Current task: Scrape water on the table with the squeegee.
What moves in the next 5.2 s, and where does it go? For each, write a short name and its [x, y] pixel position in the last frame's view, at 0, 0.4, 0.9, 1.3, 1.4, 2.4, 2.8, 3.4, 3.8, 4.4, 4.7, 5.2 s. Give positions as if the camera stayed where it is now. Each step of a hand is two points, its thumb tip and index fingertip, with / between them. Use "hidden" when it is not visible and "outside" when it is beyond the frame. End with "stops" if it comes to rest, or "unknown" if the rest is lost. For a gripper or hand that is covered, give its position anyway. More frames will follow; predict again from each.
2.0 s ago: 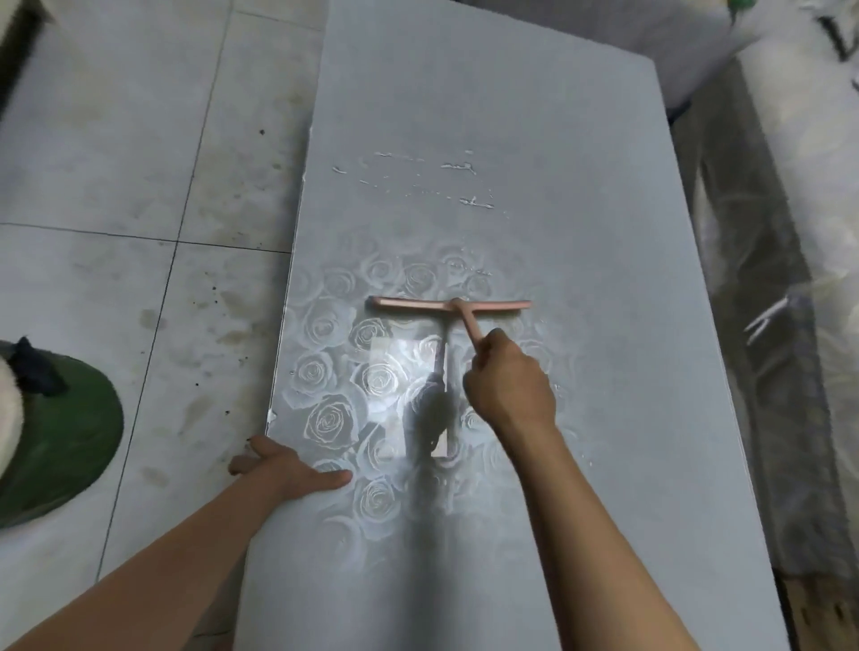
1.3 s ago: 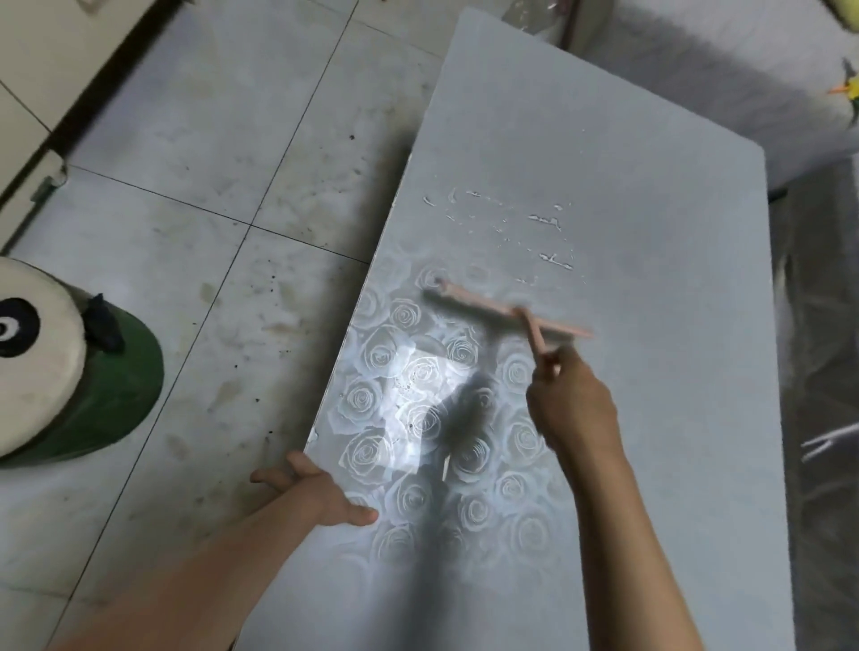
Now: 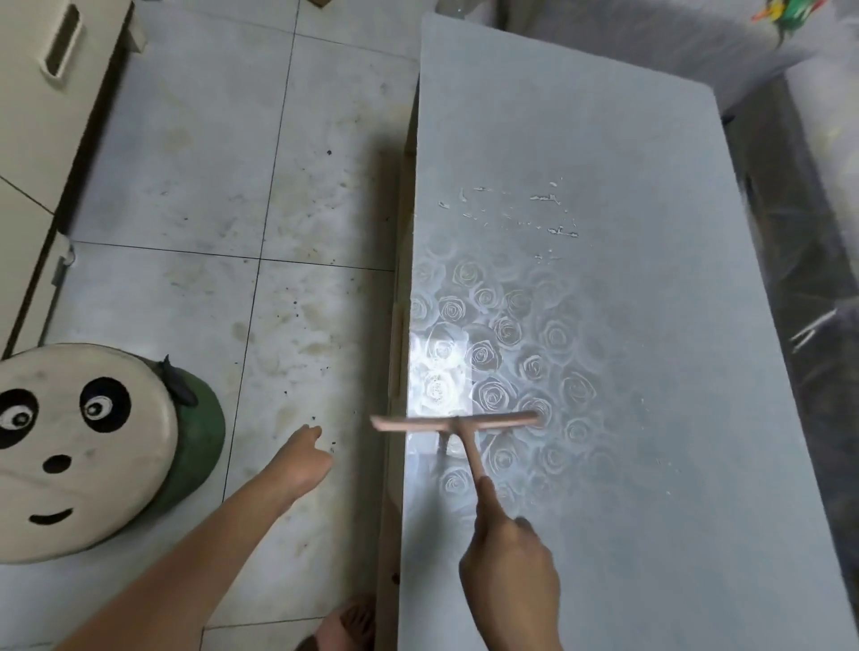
pink squeegee: [467, 432] [464, 351] [456, 421] [480, 259] [489, 236] [574, 451] outside outside outside outside outside outside
left hand: [313, 457]/[314, 419] [293, 435]/[297, 400] [312, 374]/[325, 349] [362, 258]/[382, 235] [375, 233]/[397, 213] [474, 316]/[503, 303] [512, 531]/[528, 488] [522, 587]/[525, 513] [580, 629]/[610, 588] [595, 616]/[605, 585] [605, 646]/[614, 588] outside/[604, 591]
right hand: [479, 493]/[475, 425] [474, 440]/[462, 379] [453, 493]/[470, 446] [457, 320]/[481, 286] [471, 287]/[490, 256] [558, 545]/[578, 518] outside outside outside outside outside outside

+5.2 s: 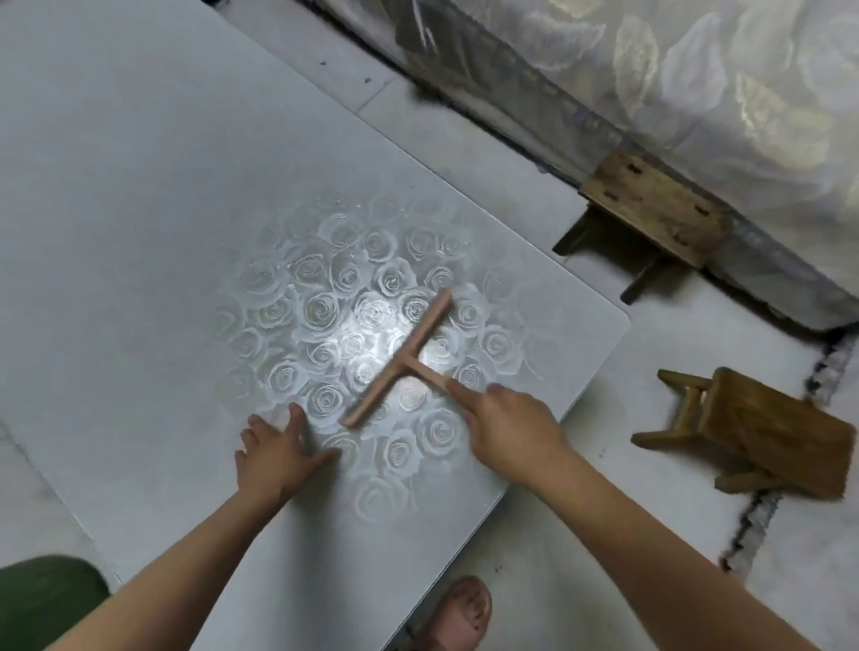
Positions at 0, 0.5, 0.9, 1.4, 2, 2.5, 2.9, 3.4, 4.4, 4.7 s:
pink squeegee: [409, 362] [403, 339] [385, 325] [277, 277] [231, 277] [192, 299] [166, 328] [509, 321] [614, 392] [593, 392]
left hand: [338, 448]/[294, 404] [326, 436]/[295, 404] [295, 423]/[264, 411] [245, 441]/[228, 413] [255, 468]/[223, 443] [236, 480]/[215, 444] [220, 483]/[196, 450] [354, 422]/[337, 390] [428, 417]/[412, 381] [426, 418]/[413, 383]
right hand: [461, 402]/[435, 368] [465, 377]/[432, 337] [442, 363]/[406, 320] [342, 313]/[303, 285] [282, 291]/[241, 278] [247, 314]/[222, 297] [217, 335]/[198, 316] [600, 375]/[574, 343] [705, 455]/[678, 458] [677, 513]/[653, 458]

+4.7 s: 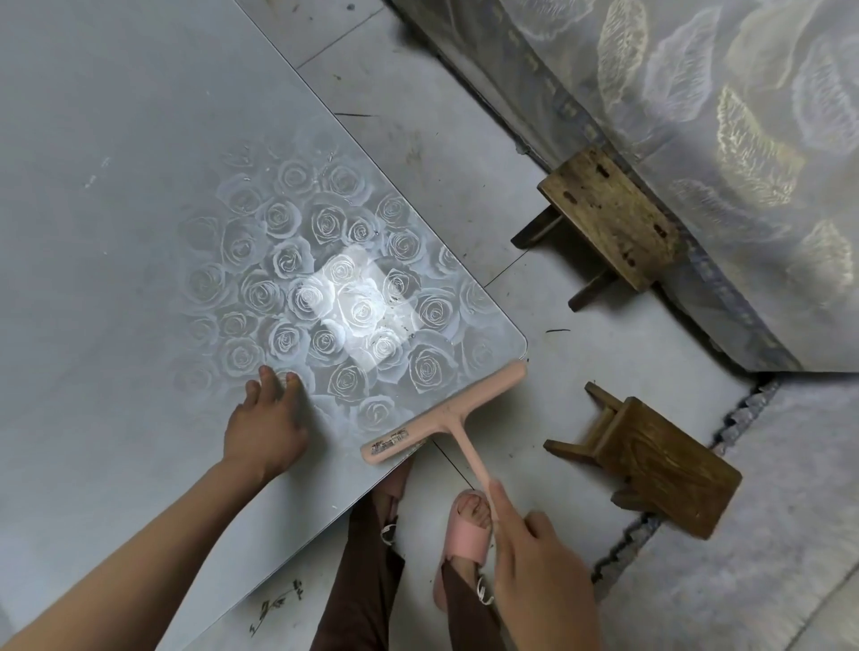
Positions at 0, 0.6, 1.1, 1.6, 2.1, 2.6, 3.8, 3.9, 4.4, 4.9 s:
pink squeegee: [454, 421] [422, 327] [353, 270] [309, 214] [296, 180] [232, 87] [50, 53] [95, 67] outside outside
left hand: [290, 415]/[290, 374] [277, 394]/[292, 375] [206, 361]/[203, 335] [218, 307]/[160, 278] [216, 288]/[161, 284] [227, 247]/[178, 286] [239, 241]/[144, 278] [236, 240]/[145, 276] [144, 238]/[117, 247] [90, 191]/[62, 194]
right hand: [491, 561]/[487, 502] [470, 407]/[458, 360] [390, 306]/[375, 270] [353, 254]/[342, 226] [337, 204]/[321, 178] [298, 117]/[267, 92] [126, 62]/[84, 59] [153, 72]/[113, 69] [30, 48]/outside outside

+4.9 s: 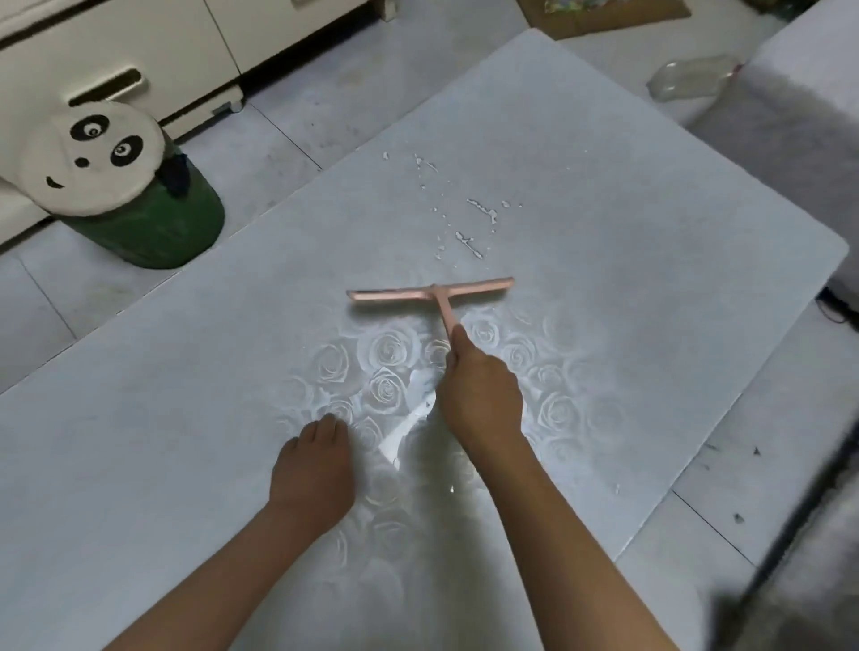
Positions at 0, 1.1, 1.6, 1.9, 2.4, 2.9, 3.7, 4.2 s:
pink squeegee: [442, 297] [612, 434] [548, 413] [465, 280] [435, 254] [408, 238] [696, 458] [668, 337]
left hand: [344, 455]/[349, 412] [447, 488]/[450, 437] [408, 434]/[404, 399] [358, 402]/[354, 362] [323, 395]/[317, 387] [317, 377]/[332, 334] [488, 418]/[478, 383] [502, 423]/[490, 383]
right hand: [468, 366]/[465, 328] [659, 524]/[640, 436] [581, 470]/[559, 398] [492, 335]/[473, 286] [457, 307]/[445, 259] [411, 271]/[411, 245] [795, 600]/[766, 536] [718, 403]/[687, 386]

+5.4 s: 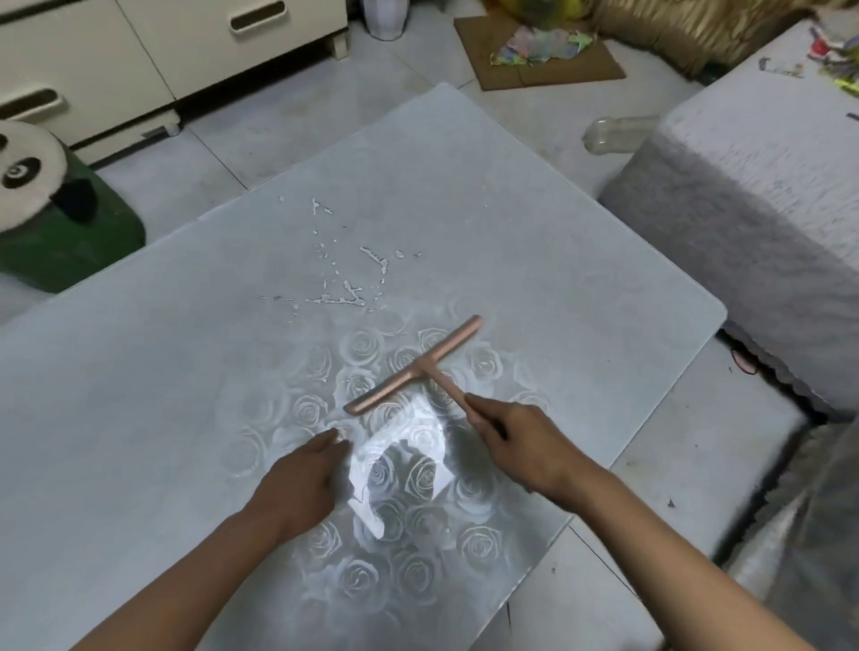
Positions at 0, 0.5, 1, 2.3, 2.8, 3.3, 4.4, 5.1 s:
pink squeegee: [427, 368] [362, 333] [319, 347] [242, 544] hidden hidden hidden hidden
left hand: [338, 468]/[353, 429] [231, 457]/[233, 442] [186, 471]/[199, 434] outside/[51, 625] unknown
right hand: [481, 414]/[456, 401] [397, 370]/[379, 358] [335, 392]/[329, 375] outside/[292, 591] unknown

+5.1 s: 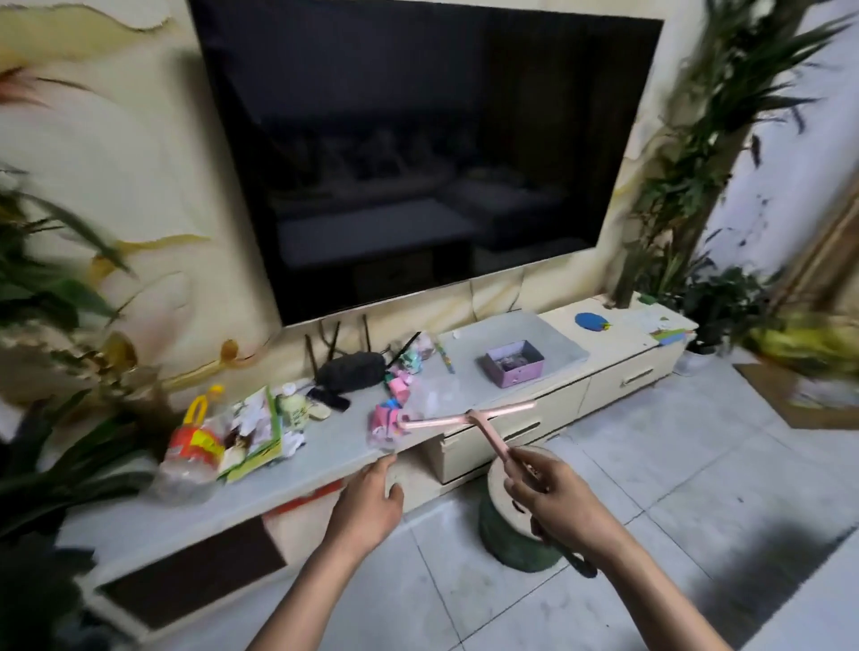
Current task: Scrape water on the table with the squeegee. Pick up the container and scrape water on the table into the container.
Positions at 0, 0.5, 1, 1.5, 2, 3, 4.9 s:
pink squeegee: [481, 421] [533, 341] [564, 307] [555, 309] [556, 315] [642, 333] outside
purple rectangular container: [515, 364] [515, 364] [515, 364] [515, 364] [509, 365] [563, 336] [784, 519]
left hand: [395, 482]/[393, 451] [459, 378]/[460, 366] [496, 348]/[498, 347] [497, 348]/[489, 355] [492, 369]/[492, 376] [540, 344]/[544, 340] [773, 546]/[789, 544]
right hand: [503, 481]/[501, 450] [545, 390]/[547, 364] [575, 341]/[572, 329] [557, 332]/[557, 328] [551, 335]/[552, 321] [622, 352]/[637, 351] outside

